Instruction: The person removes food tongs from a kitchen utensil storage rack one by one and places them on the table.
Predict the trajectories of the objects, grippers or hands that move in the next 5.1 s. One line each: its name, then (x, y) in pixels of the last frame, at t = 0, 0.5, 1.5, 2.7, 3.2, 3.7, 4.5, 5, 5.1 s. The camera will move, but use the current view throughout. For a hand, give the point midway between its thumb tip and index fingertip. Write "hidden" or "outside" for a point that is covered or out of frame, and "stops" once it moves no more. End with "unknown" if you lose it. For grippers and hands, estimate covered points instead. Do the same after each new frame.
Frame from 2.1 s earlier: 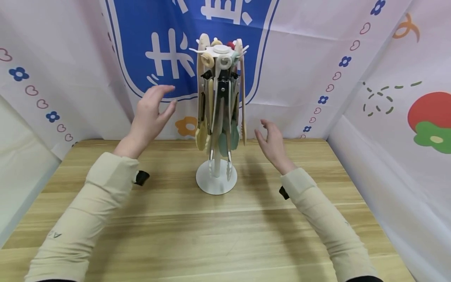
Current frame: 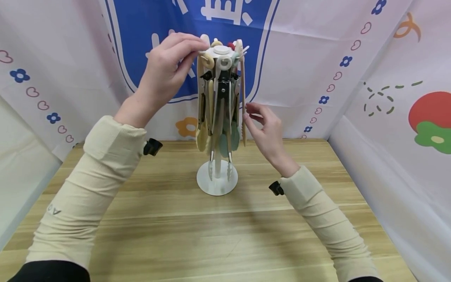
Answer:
teal-tipped metal tongs: (230, 120) (230, 120) (229, 116) (238, 107) (242, 107) (251, 112) (264, 127) (268, 139) (269, 142)
right hand: (239, 110) (230, 112) (223, 109) (230, 105) (235, 105) (242, 109) (254, 126) (258, 138) (259, 140)

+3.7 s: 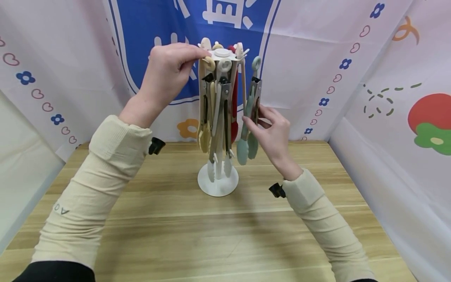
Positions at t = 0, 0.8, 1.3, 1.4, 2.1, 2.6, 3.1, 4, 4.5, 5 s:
teal-tipped metal tongs: (251, 114) (264, 129) (268, 140) (269, 143) (272, 160) (273, 169) (274, 178) (272, 182) (271, 185) (271, 186)
right hand: (243, 111) (254, 127) (259, 139) (259, 142) (263, 157) (264, 165) (265, 172) (262, 174) stops

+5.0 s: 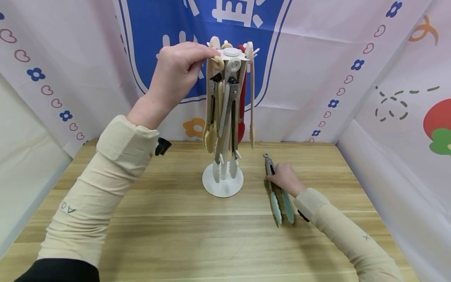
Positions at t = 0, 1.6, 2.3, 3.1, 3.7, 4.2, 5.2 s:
right hand: (264, 178) (257, 123) (253, 103) (241, 96) (238, 97) (238, 94) (241, 99)

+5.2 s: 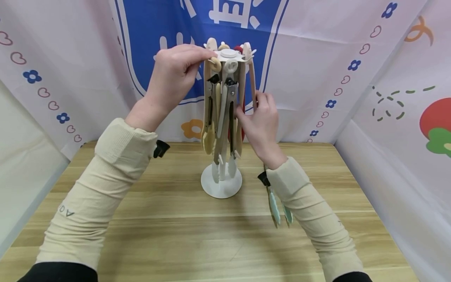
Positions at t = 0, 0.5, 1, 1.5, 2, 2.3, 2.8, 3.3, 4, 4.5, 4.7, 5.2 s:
beige plastic tongs: (249, 99) (251, 97) (252, 97) (255, 96) (261, 101) (264, 109) (272, 118) (282, 125) (292, 135) (299, 146) (300, 151) (304, 161)
right hand: (238, 100) (240, 99) (242, 98) (244, 97) (249, 104) (252, 110) (260, 117) (271, 124) (281, 131) (288, 143) (290, 147) (293, 154)

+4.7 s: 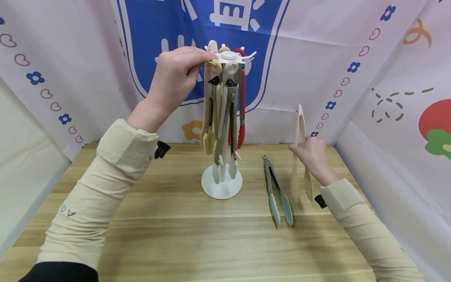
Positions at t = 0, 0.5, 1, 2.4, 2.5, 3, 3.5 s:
beige plastic tongs: (300, 152) (304, 162) (308, 172) (305, 186) (304, 187) stops
right hand: (290, 148) (293, 155) (297, 165) (292, 177) (290, 177) stops

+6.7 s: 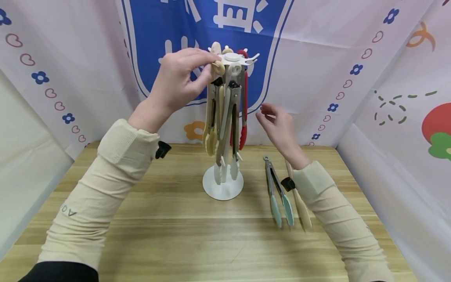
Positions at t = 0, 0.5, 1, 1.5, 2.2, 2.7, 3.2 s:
right hand: (252, 109) (250, 107) (246, 108) (241, 108) (239, 106) (237, 107) (233, 111)

